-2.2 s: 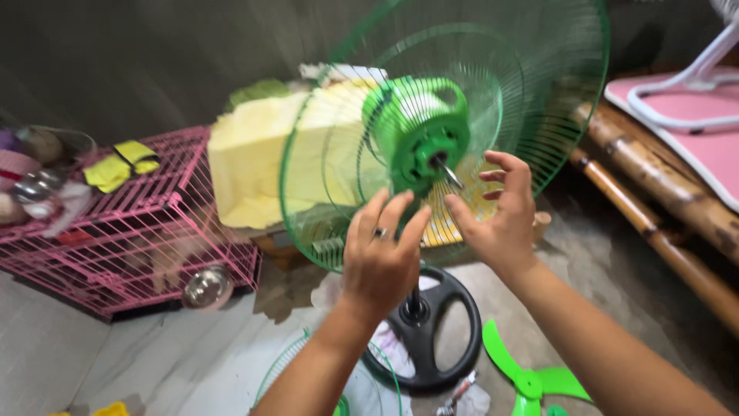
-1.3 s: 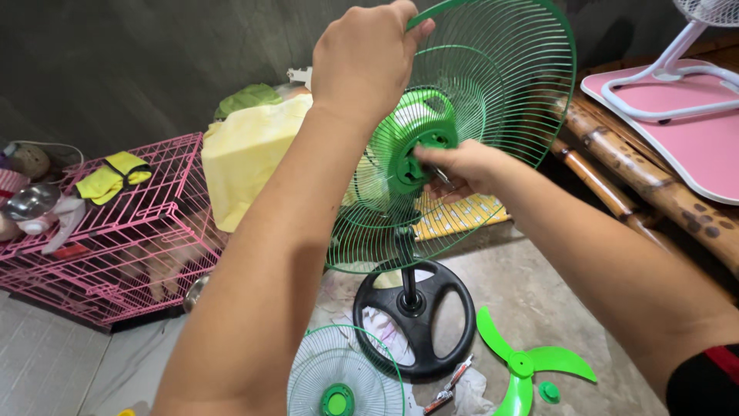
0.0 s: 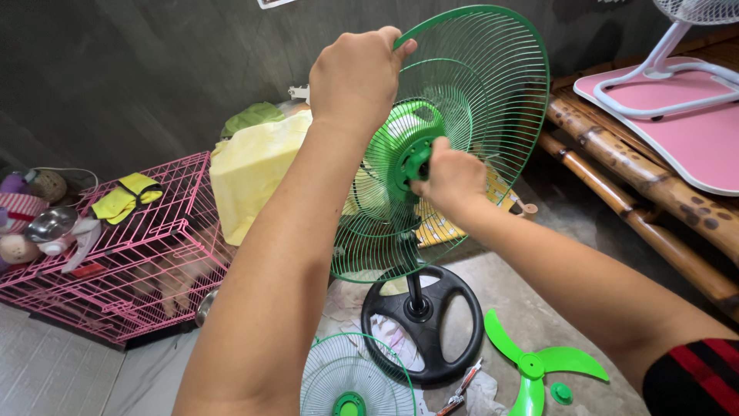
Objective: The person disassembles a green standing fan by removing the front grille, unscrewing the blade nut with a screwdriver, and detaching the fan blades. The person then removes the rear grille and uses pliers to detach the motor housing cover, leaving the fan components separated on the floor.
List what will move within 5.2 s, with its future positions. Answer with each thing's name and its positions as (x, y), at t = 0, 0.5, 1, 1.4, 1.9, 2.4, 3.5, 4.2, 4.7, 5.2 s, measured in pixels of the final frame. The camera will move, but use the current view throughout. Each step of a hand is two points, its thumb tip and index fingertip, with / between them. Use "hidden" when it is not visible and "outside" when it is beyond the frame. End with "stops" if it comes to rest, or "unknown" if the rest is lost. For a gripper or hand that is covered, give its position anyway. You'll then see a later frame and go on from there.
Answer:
left hand: (413, 40)/(391, 52) (411, 39)/(390, 51) (409, 42)/(388, 54) (410, 42)/(389, 52) (407, 44)/(390, 53) (404, 41)/(389, 43) (398, 47)/(384, 47) (400, 53)/(386, 54) stops
right hand: (416, 186)/(441, 162) (419, 149)/(426, 173) (407, 163)/(436, 157) (407, 181)/(439, 155) (406, 188)/(431, 151) (408, 184)/(435, 144) (407, 167)/(444, 144) (406, 175)/(435, 154) (409, 176)/(432, 154) (415, 162)/(448, 150)

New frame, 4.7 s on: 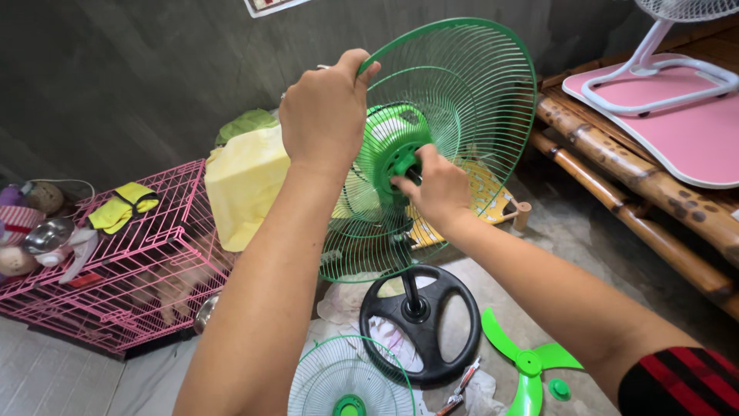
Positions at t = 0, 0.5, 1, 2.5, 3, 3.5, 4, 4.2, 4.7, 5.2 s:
green wire grille with open hub: (403, 165) (404, 164) (404, 168) (408, 165) (416, 189) (446, 224) (548, 284) (562, 311) (499, 279) (490, 270)
green ring nut: (408, 168) (410, 166) (408, 170) (411, 171) (417, 189) (444, 223) (551, 282) (571, 309) (551, 308) (543, 361)
left hand: (374, 61)/(362, 65) (371, 64)/(358, 65) (375, 63)/(363, 65) (372, 69)/(361, 69) (366, 98)/(359, 93) (403, 163)/(398, 143) (502, 258)/(497, 240) (485, 291)/(481, 283) (469, 319)/(463, 320) (478, 316)/(468, 317)
right hand: (396, 181)/(419, 158) (401, 167)/(434, 154) (412, 183)/(409, 163) (407, 189)/(422, 157) (413, 206)/(434, 174) (442, 242)/(461, 210) (544, 301)/(562, 274) (564, 332)/(582, 312) (545, 322)/(562, 310) (538, 382)/(556, 369)

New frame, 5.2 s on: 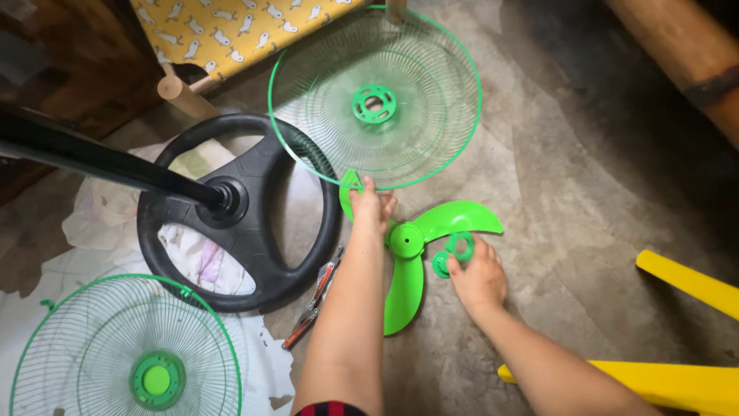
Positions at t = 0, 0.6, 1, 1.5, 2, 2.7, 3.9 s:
green wire grille with open hub: (373, 104) (375, 85) stops
green ring nut: (460, 246) (469, 249) (475, 251) stops
green wire grille with solid center cap: (157, 380) (157, 380) (157, 380) (145, 403) outside outside hidden
crumpled white wipe: (353, 377) (353, 377) (314, 357) (308, 385) (208, 395) outside outside
left hand: (367, 179)/(357, 181) (298, 329)/(293, 322) (280, 373)/(289, 362) outside outside outside outside
right hand: (450, 258)/(473, 234) (442, 261)/(455, 237) (364, 322)/(350, 309) (369, 304)/(358, 300) (303, 282)/(309, 264) outside outside

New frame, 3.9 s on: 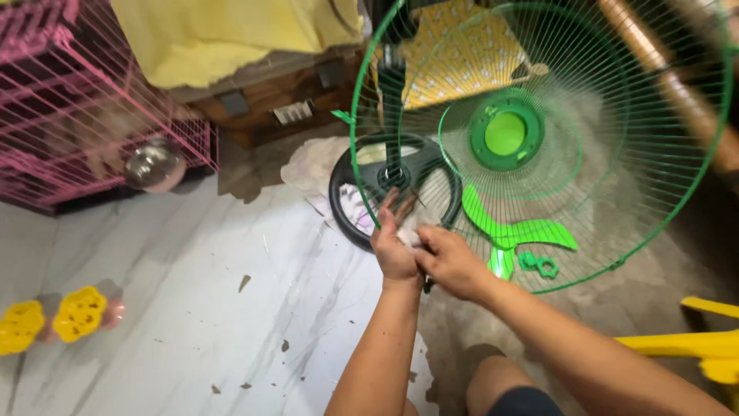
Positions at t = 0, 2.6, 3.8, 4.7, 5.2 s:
green wire grille with solid center cap: (506, 131) (310, 276) stops
crumpled white wipe: (413, 230) (419, 167) (432, 269) stops
red and silver multi-tool pliers: hidden hidden (419, 286) (499, 177) (550, 76)
left hand: (382, 209)/(395, 191) (346, 274)/(369, 285) (405, 303)/(404, 302) (457, 181)/(449, 172) (548, 126)/(547, 97)
right hand: (419, 257)/(418, 248) (433, 174)/(431, 163) (442, 297)/(440, 293) (548, 206)/(550, 184) (552, 55)/(536, 52)

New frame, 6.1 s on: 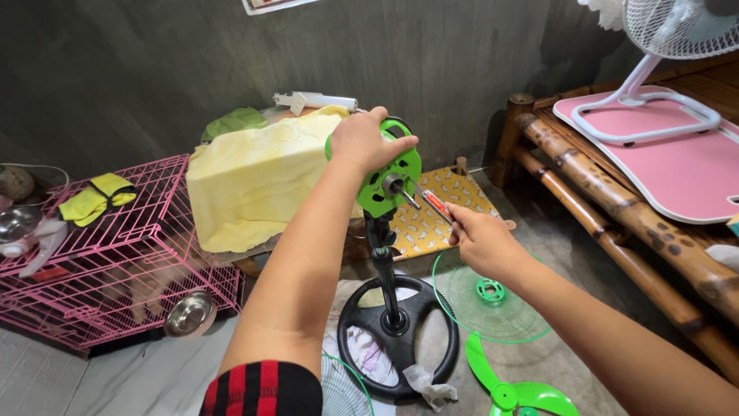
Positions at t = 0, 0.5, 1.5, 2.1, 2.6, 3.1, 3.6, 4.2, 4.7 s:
red and silver multi-tool pliers: (445, 213) (434, 216) (432, 199) (443, 203) (435, 196) (466, 205) (468, 218) (463, 214) (471, 218)
left hand: (415, 144)/(381, 127) (412, 146)/(376, 131) (412, 147)/(379, 132) (431, 220)/(439, 214) (434, 199)/(441, 197) (431, 200)/(443, 196) (443, 208)/(447, 206) (442, 203)/(448, 196) (446, 208)/(448, 191)
right hand: (455, 225)/(439, 209) (446, 224)/(431, 211) (451, 219)/(438, 193) (454, 213)/(459, 205) (449, 224)/(457, 210) (488, 229)/(484, 224) (497, 237)/(495, 233) (488, 224)/(490, 230) (503, 211)/(482, 224)

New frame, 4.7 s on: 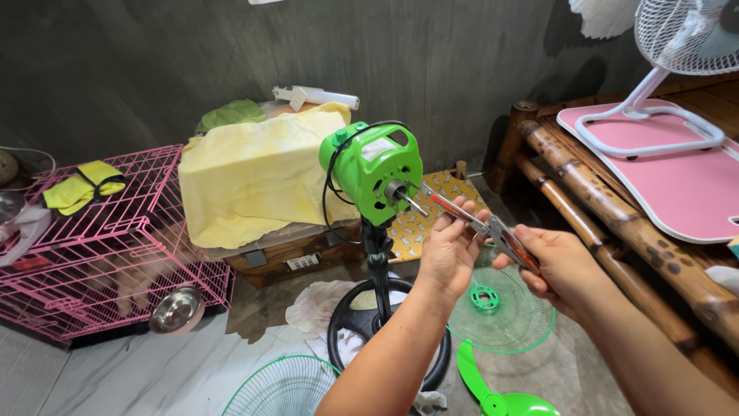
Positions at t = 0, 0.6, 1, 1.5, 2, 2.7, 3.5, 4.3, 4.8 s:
red and silver multi-tool pliers: (485, 229) (482, 228) (474, 224) (480, 220) (473, 226) (500, 241) (452, 245) stops
left hand: (458, 216)/(461, 198) (458, 215)/(460, 203) (451, 207)/(455, 202) (449, 217)/(452, 200) (409, 181)/(416, 175) (421, 207)/(430, 213) (374, 219)/(382, 220) (372, 232)/(379, 222) (359, 204)/(402, 218)
right hand: (522, 225)/(497, 236) (515, 226)/(491, 247) (501, 237)/(497, 237) (493, 236)/(500, 224) (475, 255)/(498, 234) (507, 263)/(514, 247) (473, 234)/(475, 268) (477, 238)/(484, 277) (477, 236)/(480, 271)

